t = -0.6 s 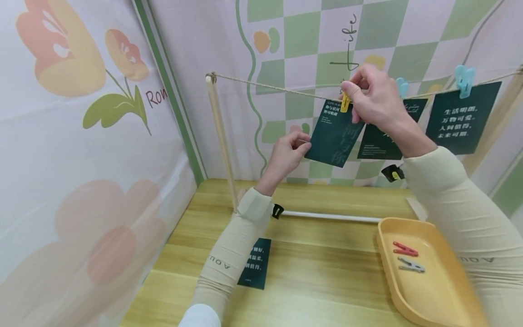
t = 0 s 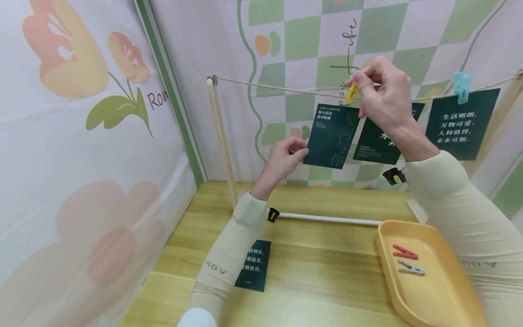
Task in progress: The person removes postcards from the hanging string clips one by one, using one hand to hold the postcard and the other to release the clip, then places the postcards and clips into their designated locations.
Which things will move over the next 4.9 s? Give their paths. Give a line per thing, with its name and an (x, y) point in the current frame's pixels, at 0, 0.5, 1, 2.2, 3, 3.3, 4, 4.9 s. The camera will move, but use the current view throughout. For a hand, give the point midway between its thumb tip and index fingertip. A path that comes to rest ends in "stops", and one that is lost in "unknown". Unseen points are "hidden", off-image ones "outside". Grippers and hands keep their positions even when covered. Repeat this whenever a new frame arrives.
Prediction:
dark green postcard with faint outlined characters: (331, 136) (322, 141) (317, 150) (293, 175) (282, 199) (272, 208) (262, 218) (252, 247)
yellow clothespin: (352, 92) (360, 92) (366, 114) (386, 194) (395, 236) (398, 248) (403, 259) (406, 272)
left hand: (319, 149) (312, 158) (306, 168) (285, 190) (274, 211) (265, 218) (254, 229) (243, 256)
right hand: (365, 78) (370, 83) (373, 108) (388, 192) (395, 231) (399, 239) (407, 263) (418, 285)

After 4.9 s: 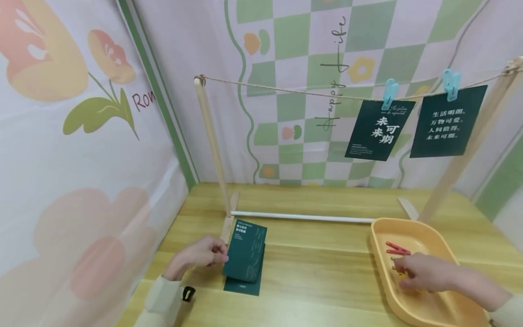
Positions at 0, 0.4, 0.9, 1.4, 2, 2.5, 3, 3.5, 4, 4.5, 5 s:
dark green postcard with faint outlined characters: (245, 251) (245, 259) (244, 266) (243, 266) (245, 272) stops
yellow clothespin: (400, 271) (400, 270) (400, 270) (405, 273) (410, 276) stops
left hand: (237, 260) (238, 268) (236, 275) (238, 275) (236, 275) (248, 254) (265, 236) (273, 225) (277, 220) (292, 202) (316, 178)
right hand: (411, 282) (411, 277) (410, 272) (408, 271) unknown

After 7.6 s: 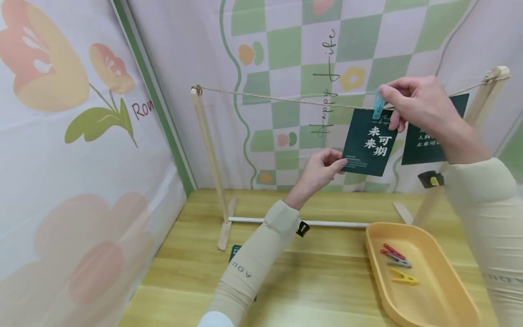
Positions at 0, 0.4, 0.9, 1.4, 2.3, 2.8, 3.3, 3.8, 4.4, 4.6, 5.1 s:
dark green postcard with four large white characters: (370, 142) (369, 144) (370, 145) (368, 146) (351, 152) (337, 161) (327, 172) (317, 183) (293, 193) (286, 199) (276, 212)
light blue clothespin: (379, 104) (378, 107) (378, 104) (385, 96) (386, 102) (386, 124) (391, 158) (375, 197) (376, 215) (378, 224) (381, 244)
left hand: (356, 160) (354, 161) (353, 163) (351, 164) (336, 170) (326, 179) (317, 189) (307, 199) (290, 211) (283, 217) (271, 230)
right hand: (391, 92) (388, 95) (391, 93) (400, 81) (403, 92) (402, 117) (405, 152) (382, 192) (381, 211) (382, 220) (389, 248)

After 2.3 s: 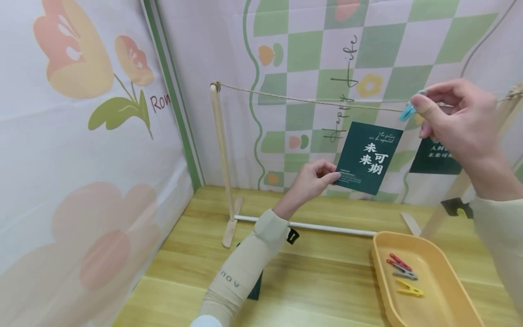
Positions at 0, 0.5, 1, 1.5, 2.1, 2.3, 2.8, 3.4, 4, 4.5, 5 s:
dark green postcard with four large white characters: (368, 158) (352, 165) (342, 176) (332, 187) (308, 195) (300, 201) (290, 214) (274, 234) (254, 257) (250, 267) (251, 269)
light blue clothespin: (410, 110) (409, 132) (411, 166) (391, 205) (390, 223) (391, 232) (393, 252) (420, 296) (424, 308) stops
left hand: (350, 175) (339, 183) (329, 193) (318, 202) (300, 213) (293, 219) (280, 231) (262, 249) (241, 268) (237, 277) (239, 279)
right hand: (427, 100) (424, 126) (424, 161) (397, 200) (394, 219) (395, 228) (400, 257) (412, 289) (416, 300) stops

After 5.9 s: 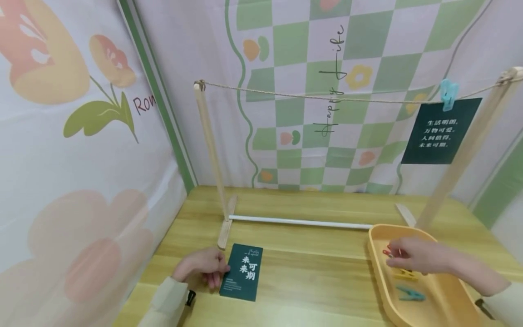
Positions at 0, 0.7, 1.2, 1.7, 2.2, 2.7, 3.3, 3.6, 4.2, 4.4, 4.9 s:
dark green postcard with four lines of white text: (440, 132) (440, 132) (440, 132) (440, 132) (440, 132) (440, 132) (440, 132) (440, 132) (440, 136) (443, 138) (440, 143)
left hand: (238, 271) (254, 239) (277, 220) (304, 206) (335, 189) (359, 174) (386, 160) (399, 159) (429, 157) (429, 160) (422, 164)
right hand: (403, 262) (423, 198) (436, 153) (455, 109) (472, 80) (461, 77) (460, 78) (462, 77) (460, 74) (458, 76) (454, 82)

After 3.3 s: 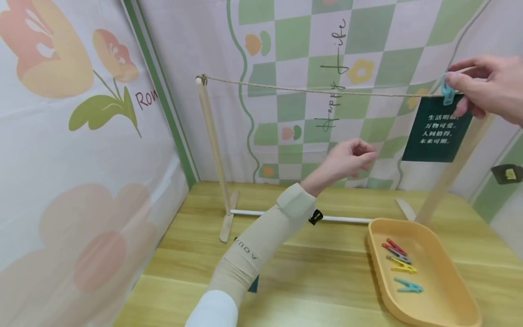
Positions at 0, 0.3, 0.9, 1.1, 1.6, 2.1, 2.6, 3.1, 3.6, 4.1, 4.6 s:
dark green postcard with four lines of white text: (437, 129) (437, 129) (441, 131) (444, 133) (441, 138) (431, 140) (418, 147) (403, 148) (387, 152) (376, 159) (353, 159)
light blue clothespin: (449, 89) (449, 89) (450, 88) (450, 89) (449, 92) (450, 89) (456, 76) (452, 79) (449, 100) (440, 129) (435, 155)
left hand: (386, 156) (399, 155) (429, 152) (429, 155) (423, 159) (412, 160) (400, 165) (389, 166) (373, 169) (363, 176) (344, 178)
right hand: (462, 73) (464, 72) (462, 69) (460, 71) (456, 77) (466, 68) (477, 53) (470, 61) (462, 83) (443, 120) (436, 147)

